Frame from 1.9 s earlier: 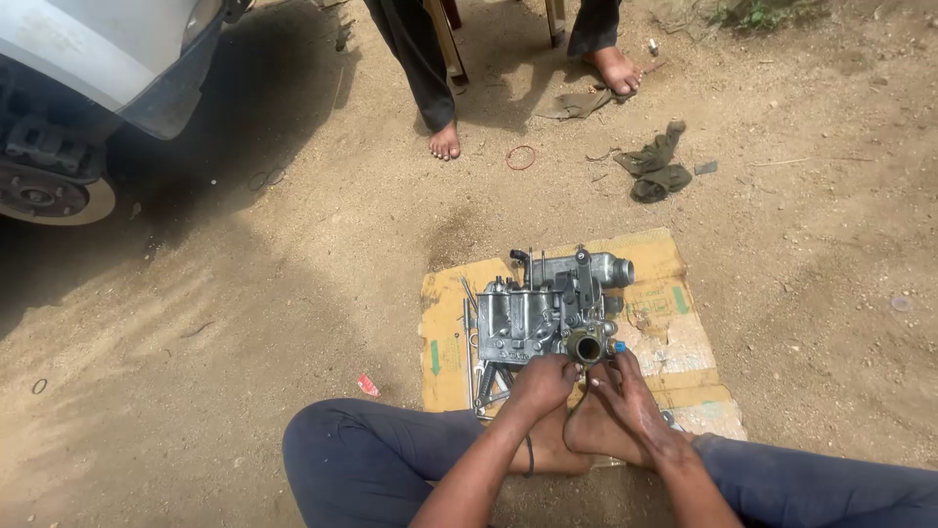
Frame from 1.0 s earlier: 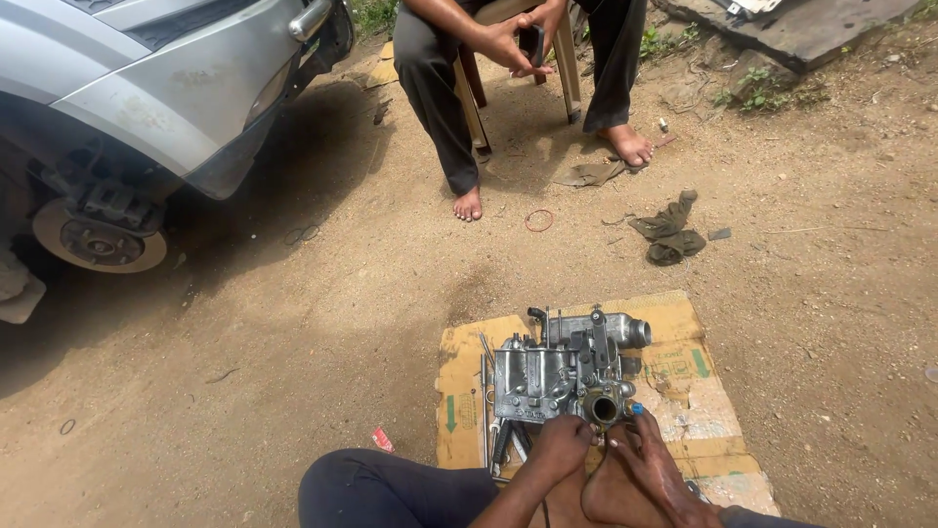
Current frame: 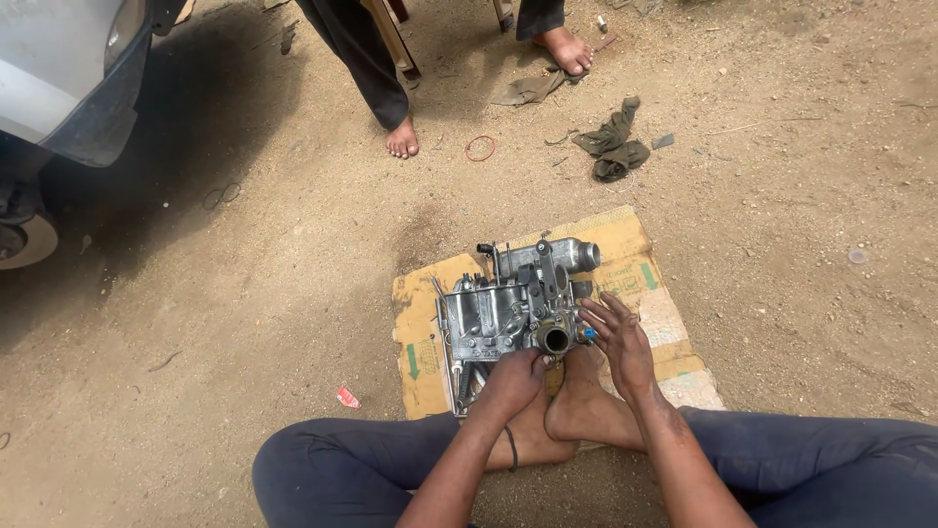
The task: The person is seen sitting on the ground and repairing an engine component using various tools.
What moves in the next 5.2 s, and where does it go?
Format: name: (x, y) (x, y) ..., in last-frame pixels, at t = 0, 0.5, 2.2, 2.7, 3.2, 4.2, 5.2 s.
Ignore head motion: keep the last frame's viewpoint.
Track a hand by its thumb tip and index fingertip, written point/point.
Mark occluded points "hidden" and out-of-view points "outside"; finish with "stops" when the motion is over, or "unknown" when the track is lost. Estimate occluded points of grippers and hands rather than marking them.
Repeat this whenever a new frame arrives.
small silver combination wrench: (481, 375) hidden (491, 391) (498, 382) (492, 385) (475, 371) (491, 384)
left hand: (548, 358)/(542, 366) (545, 360)/(541, 368) (559, 355)/(555, 359) (569, 350)/(561, 356) (563, 354)/(558, 360) (556, 358)/(550, 358) (551, 355)/(553, 369)
right hand: (633, 313)/(604, 294) (601, 314)/(590, 295) unknown

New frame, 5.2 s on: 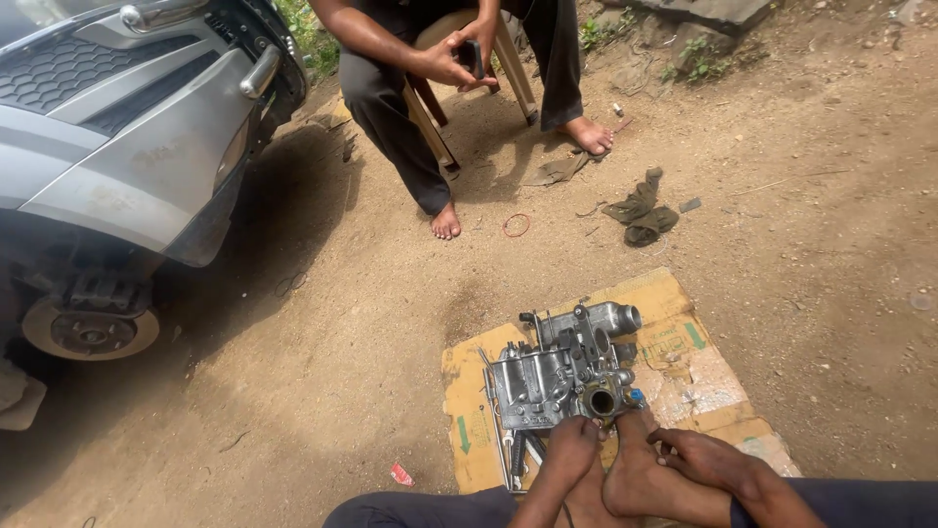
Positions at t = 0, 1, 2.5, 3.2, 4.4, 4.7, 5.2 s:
small silver combination wrench: (533, 453) (518, 440) (519, 417) (513, 416) (534, 460) (517, 457) (514, 398)

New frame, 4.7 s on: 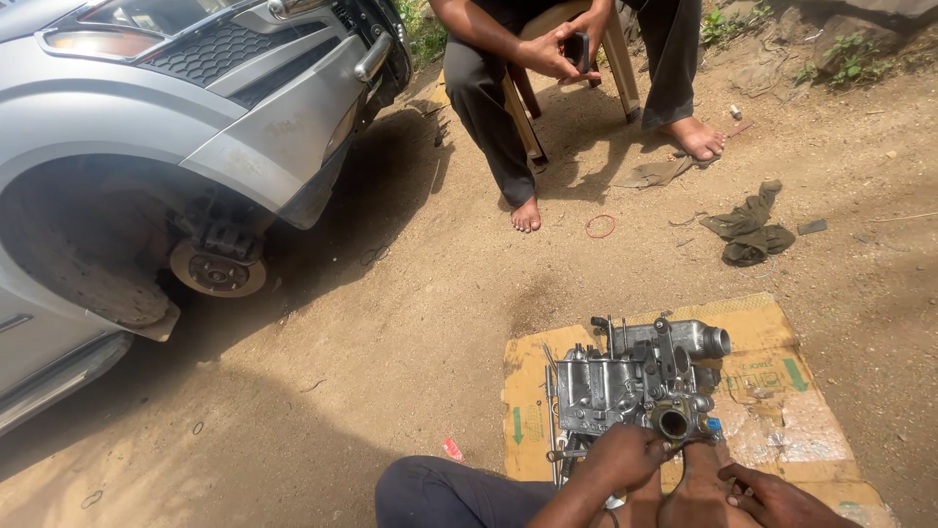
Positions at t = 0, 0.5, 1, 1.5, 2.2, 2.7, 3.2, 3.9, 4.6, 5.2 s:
small silver combination wrench: (569, 455) (575, 397) (576, 460) (590, 460) (588, 460) (587, 455) (585, 459) (557, 437) (569, 427) (565, 426)
right hand: (730, 497)/(721, 479) (725, 502)/(718, 484) (727, 497)/(717, 475) (727, 498)/(722, 481) (725, 497)/(722, 482) (722, 491)/(717, 478) (720, 497)/(713, 480) (721, 496)/(713, 474) (759, 429)/(766, 417) (795, 412)/(819, 419)

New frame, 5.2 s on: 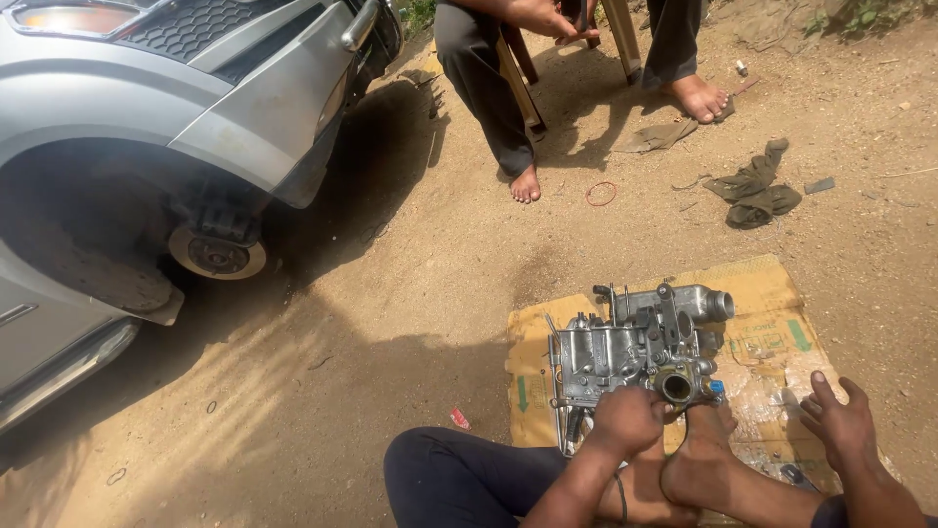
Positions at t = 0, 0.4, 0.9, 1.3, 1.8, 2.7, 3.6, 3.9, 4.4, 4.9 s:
small silver combination wrench: (575, 402) (574, 408) (581, 408) (576, 391) (587, 394) (580, 426) (581, 434) (563, 422) (580, 384) (584, 421)
left hand: (663, 410)/(663, 411) (662, 414)/(662, 416) (659, 398)/(657, 404) (673, 411)/(666, 414) (663, 409)/(665, 419) (653, 428)/(654, 438) (653, 419)/(653, 425) (652, 417)/(649, 420) (657, 423)/(647, 423) (661, 416)/(654, 422)
right hand: (817, 379)/(844, 385) (741, 422)/(746, 414) (719, 432)/(714, 418) (723, 447)/(728, 434) (728, 443)/(728, 429) (775, 445)/(762, 419) (762, 492)/(755, 486) (766, 494)/(761, 484) (764, 491)/(758, 480) (762, 487)/(756, 475)

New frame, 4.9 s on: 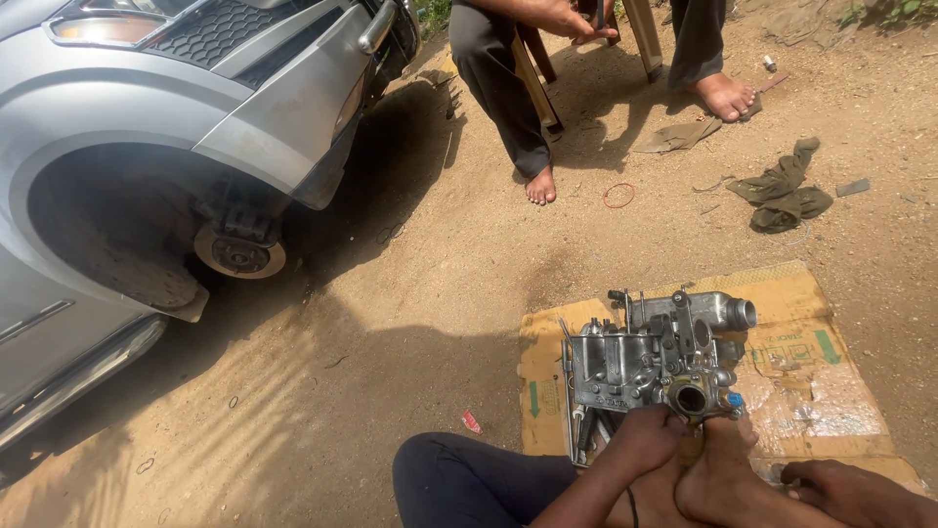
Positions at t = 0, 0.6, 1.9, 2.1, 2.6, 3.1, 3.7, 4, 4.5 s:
small silver combination wrench: (604, 428) (578, 419) stops
long silver ring spanner: hidden hidden hidden hidden hidden hidden (676, 508) (711, 517) (706, 500)
left hand: (683, 423)/(677, 430) (679, 417)/(663, 411) (693, 427)/(679, 418) (698, 430)/(679, 417) (701, 429)/(683, 431) (703, 421)/(687, 424) (695, 420)/(684, 411) (678, 423)/(670, 412) (554, 384)/(550, 378)
right hand: (794, 498)/(787, 485) (791, 497)/(788, 483) (796, 500)/(787, 481) (797, 502)/(786, 483) (778, 489)/(768, 472) (668, 484)/(657, 467) (691, 527)/(690, 524) outside (743, 519)/(746, 508)

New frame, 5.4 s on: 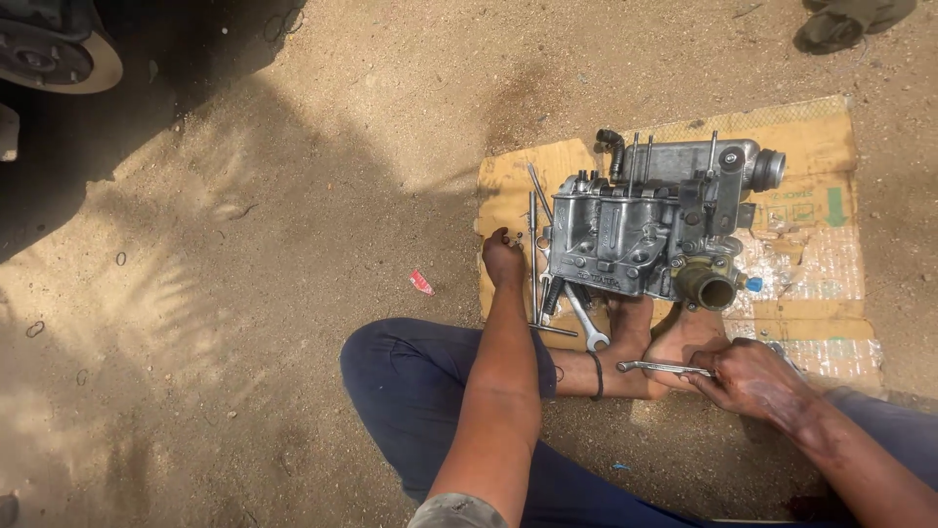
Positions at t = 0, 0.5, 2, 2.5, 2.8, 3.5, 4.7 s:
small silver combination wrench: (544, 289) (544, 257) (580, 244) (576, 322) (576, 318) (574, 300) (562, 324)
left hand: (516, 245)/(507, 231) (535, 228)/(536, 223) (668, 276)/(663, 271) (668, 276)/(665, 265) (665, 284)/(669, 262) (671, 288)/(674, 268) (664, 283)/(662, 269)
right hand: (695, 379)/(694, 365) (686, 370)/(699, 359) (662, 389)/(657, 371) (662, 389)/(655, 370) (663, 390)/(653, 369) (664, 391)/(653, 371) (657, 388)/(647, 375)

